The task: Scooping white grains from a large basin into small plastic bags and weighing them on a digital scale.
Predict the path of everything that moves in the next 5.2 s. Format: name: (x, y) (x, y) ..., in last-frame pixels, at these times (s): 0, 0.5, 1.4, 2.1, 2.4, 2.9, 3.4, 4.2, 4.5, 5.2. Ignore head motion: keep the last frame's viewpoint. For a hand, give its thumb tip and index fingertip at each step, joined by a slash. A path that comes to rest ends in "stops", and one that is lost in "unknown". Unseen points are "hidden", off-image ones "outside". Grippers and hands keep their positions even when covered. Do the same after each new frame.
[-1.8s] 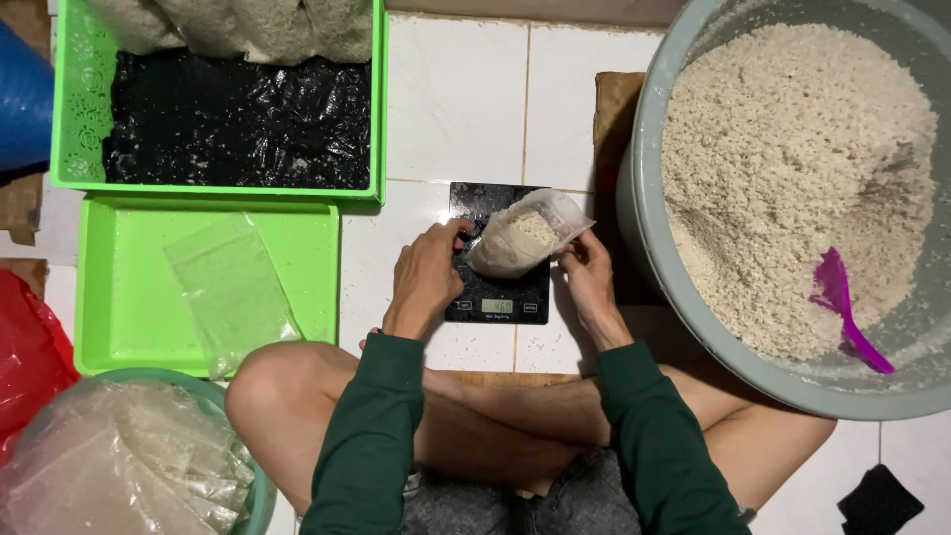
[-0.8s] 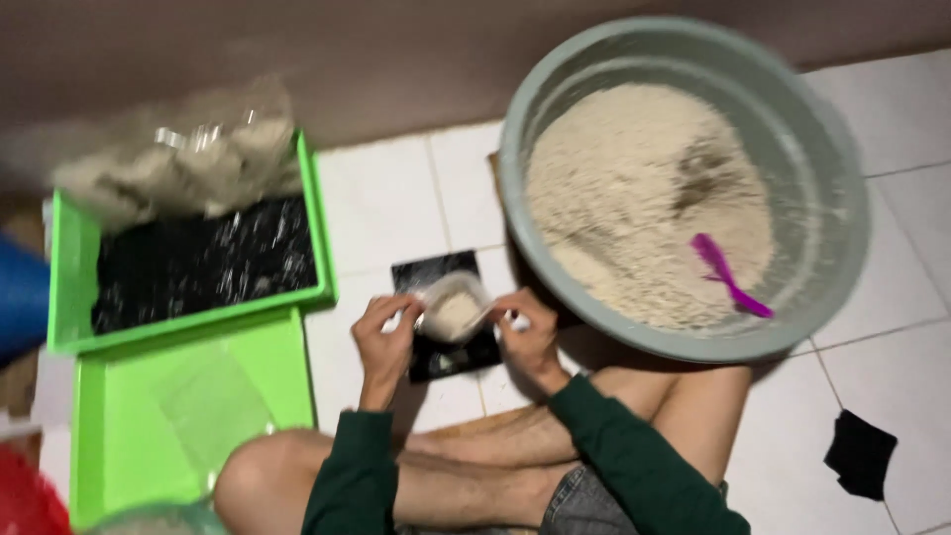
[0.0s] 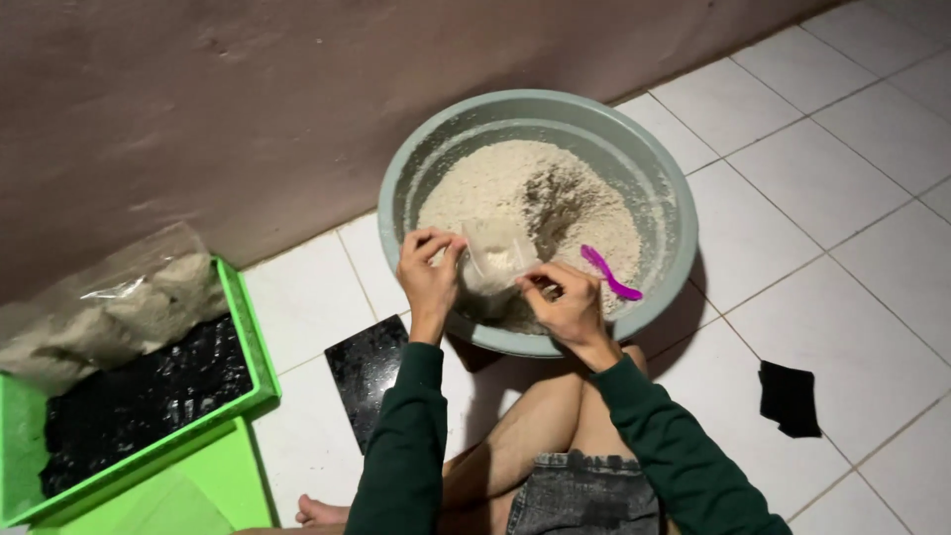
purple plastic scoop: (605, 272) (601, 255) (600, 263) (640, 216) (613, 194) (532, 228) (517, 241) (536, 228) (547, 221) (619, 228)
left hand: (466, 239)/(459, 240) (513, 279)/(468, 226) (512, 283)/(466, 225) (514, 283)/(470, 227) (513, 283)/(468, 230) (484, 286)/(466, 228) (482, 283)/(468, 265) (484, 275)/(473, 271) stops
right hand: (521, 279)/(527, 279) (609, 263)/(626, 261) (619, 265)/(630, 263) (674, 210)/(663, 201) (646, 203)/(661, 200) (572, 230)/(585, 225) (550, 234)/(554, 224) (573, 216)/(587, 218) (590, 208)/(601, 211) (647, 240)/(658, 235)

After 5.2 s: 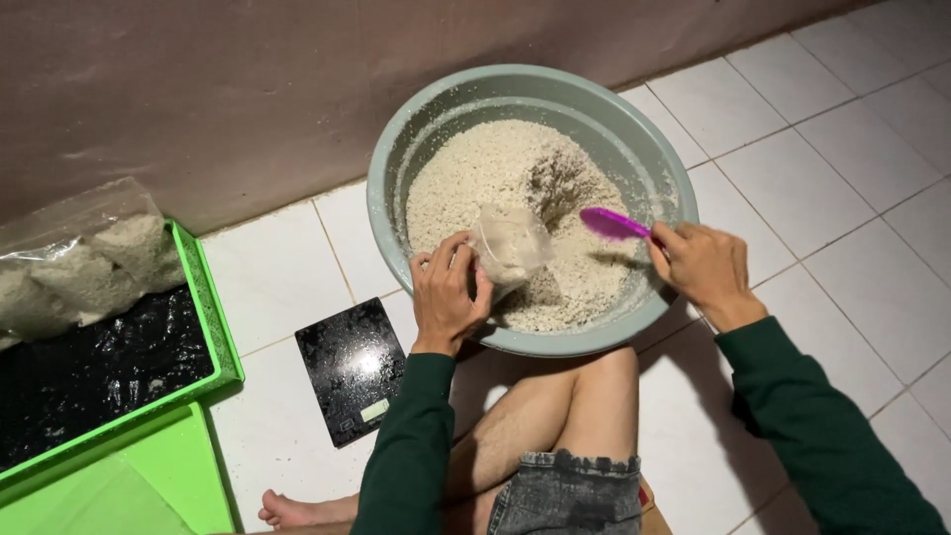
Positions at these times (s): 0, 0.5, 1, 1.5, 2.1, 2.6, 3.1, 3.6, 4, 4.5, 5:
small clear plastic bag of white grains: (510, 247) (505, 248) (506, 249) (504, 253) (508, 253) (509, 253) (497, 263) (471, 242) (331, 277) (342, 365) (343, 347)
purple plastic scoop: (624, 227) (569, 206) (523, 247) (535, 239) (562, 229) (624, 216) (614, 264) stops
left hand: (480, 268)/(472, 261) (481, 271)/(470, 257) (476, 277)/(473, 254) (475, 277)/(470, 257) (471, 276)/(470, 255) (470, 276)/(470, 255) (467, 246)/(465, 225) (435, 208)/(433, 205) (282, 269)/(275, 273) (310, 378)/(309, 377) (318, 371)/(307, 349)
right hand: (650, 242)/(662, 238) (628, 225)/(624, 221) (554, 247)/(561, 248) (568, 228)/(561, 222) (608, 214)/(597, 208) (662, 221)/(677, 250) (528, 292)/(534, 265) (524, 221)/(529, 217) (386, 248)/(390, 249) (383, 341)/(377, 343) (379, 336)/(375, 324)

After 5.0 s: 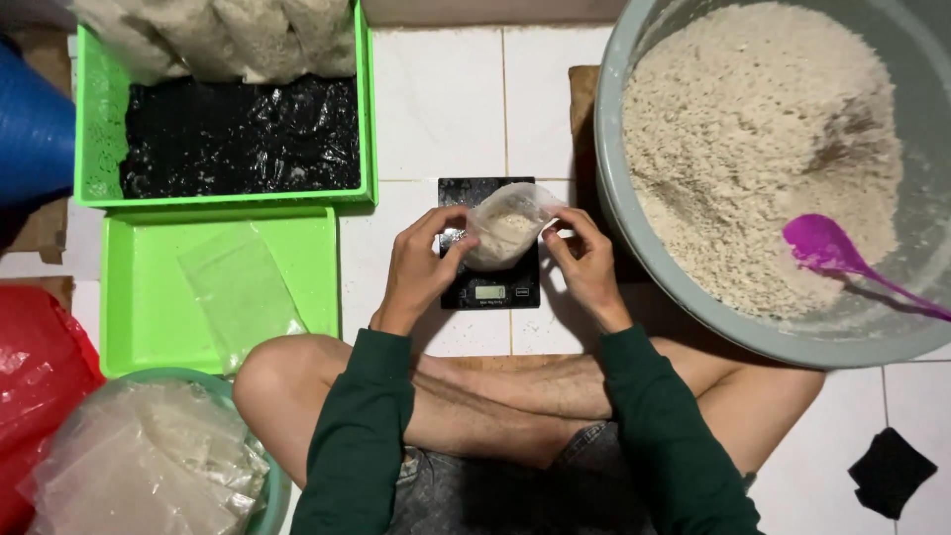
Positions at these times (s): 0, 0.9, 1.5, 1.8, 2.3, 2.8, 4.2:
left hand: (475, 243)/(474, 215) (450, 279)/(453, 226) (488, 274)/(492, 209) (494, 268)/(490, 196) (521, 245)/(508, 202) (491, 225)/(479, 209) (490, 224)/(486, 222)
right hand: (546, 230)/(546, 214) (551, 224)/(552, 213) (531, 255)/(525, 228) (531, 258)/(531, 212) (518, 237)/(530, 205) (517, 225)/(527, 213) (505, 223)/(513, 215)

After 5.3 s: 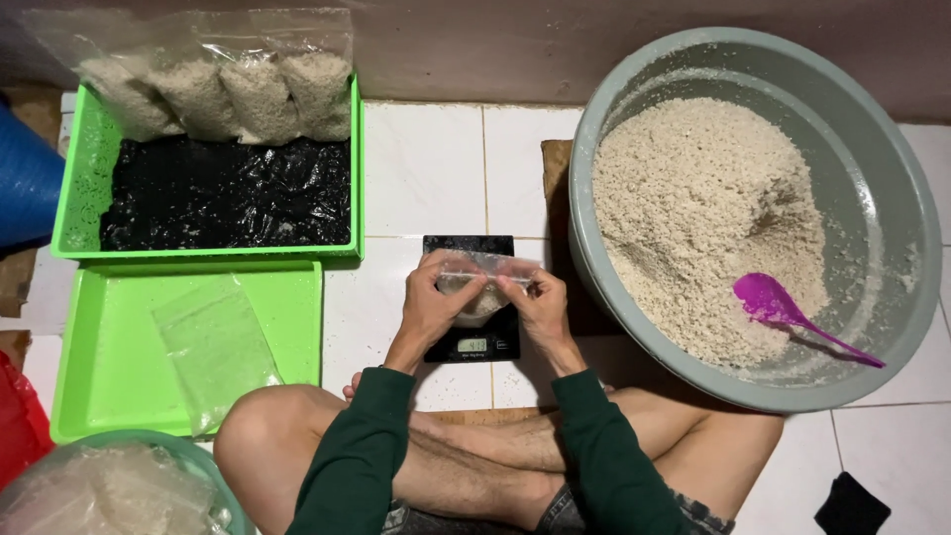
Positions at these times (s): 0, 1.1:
right hand: (493, 281)/(499, 273) (519, 281)/(519, 269)

